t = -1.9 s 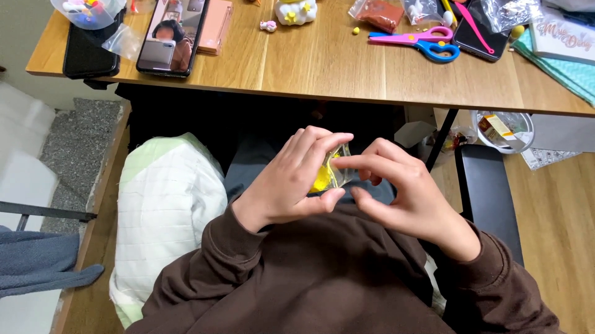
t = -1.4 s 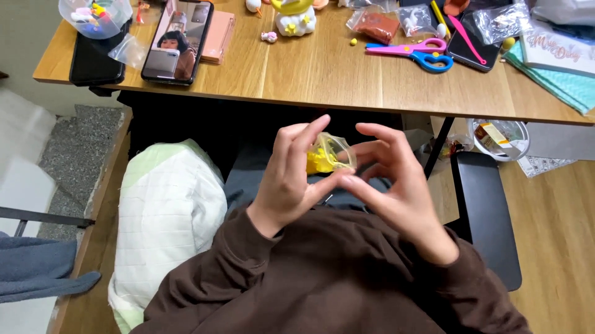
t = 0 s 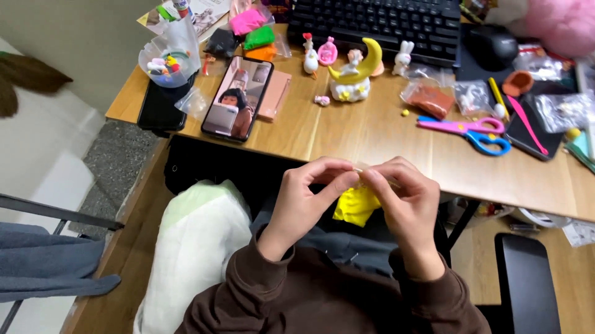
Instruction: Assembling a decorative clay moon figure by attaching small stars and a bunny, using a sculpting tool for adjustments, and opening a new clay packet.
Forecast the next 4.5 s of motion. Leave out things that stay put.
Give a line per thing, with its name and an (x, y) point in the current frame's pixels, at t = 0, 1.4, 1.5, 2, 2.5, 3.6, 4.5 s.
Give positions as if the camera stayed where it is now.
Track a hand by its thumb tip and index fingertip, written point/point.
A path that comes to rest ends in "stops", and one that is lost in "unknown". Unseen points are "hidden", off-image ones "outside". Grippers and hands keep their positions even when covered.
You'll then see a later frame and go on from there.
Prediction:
clear bag of yellow clay: (357, 201) (377, 151) (372, 151) (374, 155) (368, 158) (379, 154) (293, 137)
small yellow clay ball: (405, 112) (405, 112) (405, 112) (411, 121) (418, 131) hidden hidden
left hand: (359, 180)/(358, 168) (383, 121)/(380, 126) (378, 120)/(374, 126) (378, 127)/(385, 128) (371, 130)/(375, 116) (387, 126)/(389, 133) (293, 114)/(287, 117)
right hand: (363, 172)/(362, 174) (421, 121)/(414, 113) (417, 112)/(417, 96) (421, 106)/(428, 112) (425, 119)/(424, 116) (402, 129)/(403, 130) (431, 123)/(420, 115)

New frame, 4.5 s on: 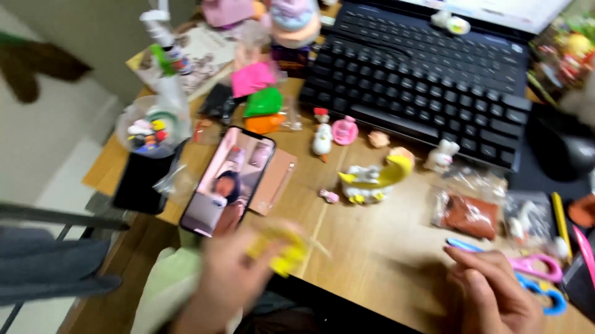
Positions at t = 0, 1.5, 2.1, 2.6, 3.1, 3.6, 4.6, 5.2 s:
clear bag of yellow clay: (284, 250) (219, 72) stops
yellow clay moon on a white cloud: (372, 181) (377, 172) (385, 173) (388, 172) (382, 177) (376, 180) (371, 176) (377, 174)
left hand: (284, 240)/(276, 240) (381, 197)/(392, 140) (377, 197)/(392, 143) (378, 197)/(394, 147) (382, 215)/(379, 140) (368, 213)/(375, 143) (365, 212)/(378, 148) (372, 205)/(378, 149)
right hand: (465, 272)/(452, 247) (455, 265)/(438, 264) (438, 264)/(428, 265) (434, 261)/(424, 260) (433, 261)/(432, 267) (431, 261)/(434, 254) (430, 262)/(427, 246) (431, 259)/(425, 257)

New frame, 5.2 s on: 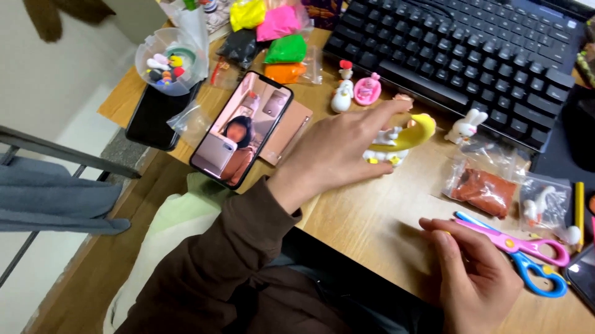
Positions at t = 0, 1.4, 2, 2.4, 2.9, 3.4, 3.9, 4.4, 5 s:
yellow clay moon on a white cloud: (398, 140) (389, 140) (387, 137) (385, 137) (382, 139) (386, 144) stops
tiny pink and white clay figure: hidden hidden hidden hidden hidden hidden (341, 158) (342, 169) (385, 188)
left hand: (388, 167)/(406, 108) (354, 147)/(354, 125) (355, 145)/(356, 129) (352, 143)/(355, 126) (354, 140)/(357, 122) (353, 139)/(356, 121) (339, 165)/(344, 136) (341, 177)/(344, 156) (366, 198)/(366, 158)
right hand: (441, 227)/(435, 225) (412, 173)/(442, 122) (393, 161)/(425, 107) (415, 124)/(419, 87) (395, 121)/(390, 110) (405, 114)/(393, 119) (467, 114)/(452, 87) (439, 140)/(427, 121) (382, 193)/(382, 154)

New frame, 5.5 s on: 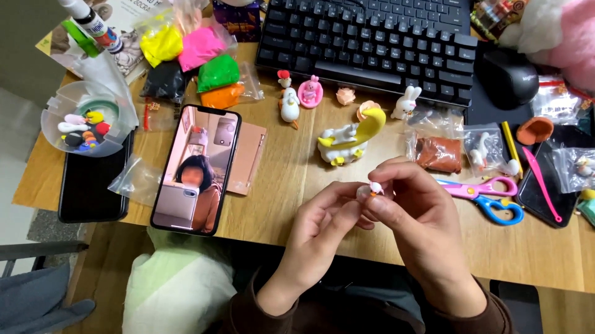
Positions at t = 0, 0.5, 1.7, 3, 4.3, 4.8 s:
tiny pink and white clay figure: (370, 192) (371, 199) (302, 124) (301, 123) (334, 117) (334, 117)
left hand: (357, 204)/(372, 192) (356, 210)/(368, 204) (296, 195)/(320, 188) (302, 185)/(310, 182) (323, 152)/(321, 132) (328, 149)/(319, 124)
right hand: (372, 201)/(375, 179) (390, 209)/(386, 182) (347, 87)/(343, 82) (300, 110)/(301, 111) (371, 141)/(362, 108) (351, 152)/(340, 100)

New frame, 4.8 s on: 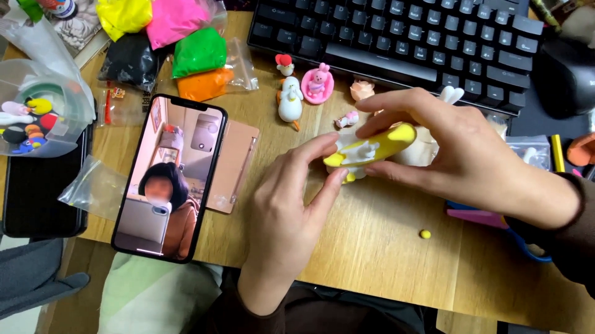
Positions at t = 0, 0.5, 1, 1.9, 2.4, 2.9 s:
yellow clay moon on a white cloud: (368, 150) (371, 150) (373, 152) (375, 149) (354, 146) (384, 163)
left hand: (341, 170)/(332, 139) (345, 167)/(336, 134) (347, 170)/(339, 137) (351, 176)/(347, 145) (349, 181)/(330, 135) (369, 213)/(346, 152)
right hand: (370, 175)/(363, 107) (369, 173)/(360, 108) (369, 176)/(353, 116) (378, 178)/(363, 115) (367, 179)/(357, 134) (410, 194)/(410, 157)

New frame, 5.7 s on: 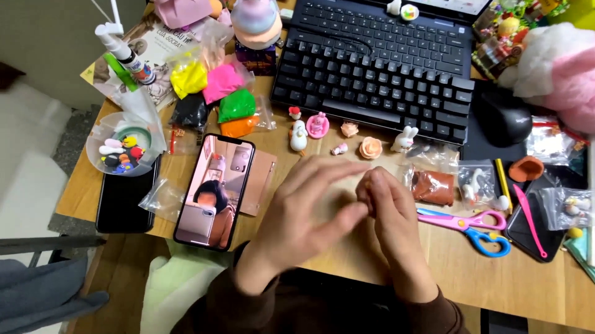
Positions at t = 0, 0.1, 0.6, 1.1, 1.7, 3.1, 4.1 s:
left hand: (365, 217)/(367, 178) (362, 197)/(366, 163) (363, 184)/(368, 172) (352, 178)/(340, 197) (358, 187)/(350, 185) (370, 186)/(378, 178) (358, 188)/(359, 186)
right hand: (370, 181)/(367, 205) (364, 181)/(359, 190) (373, 180)/(369, 213) (400, 175)/(384, 173) outside (376, 183)/(361, 202) (438, 207)/(440, 182)

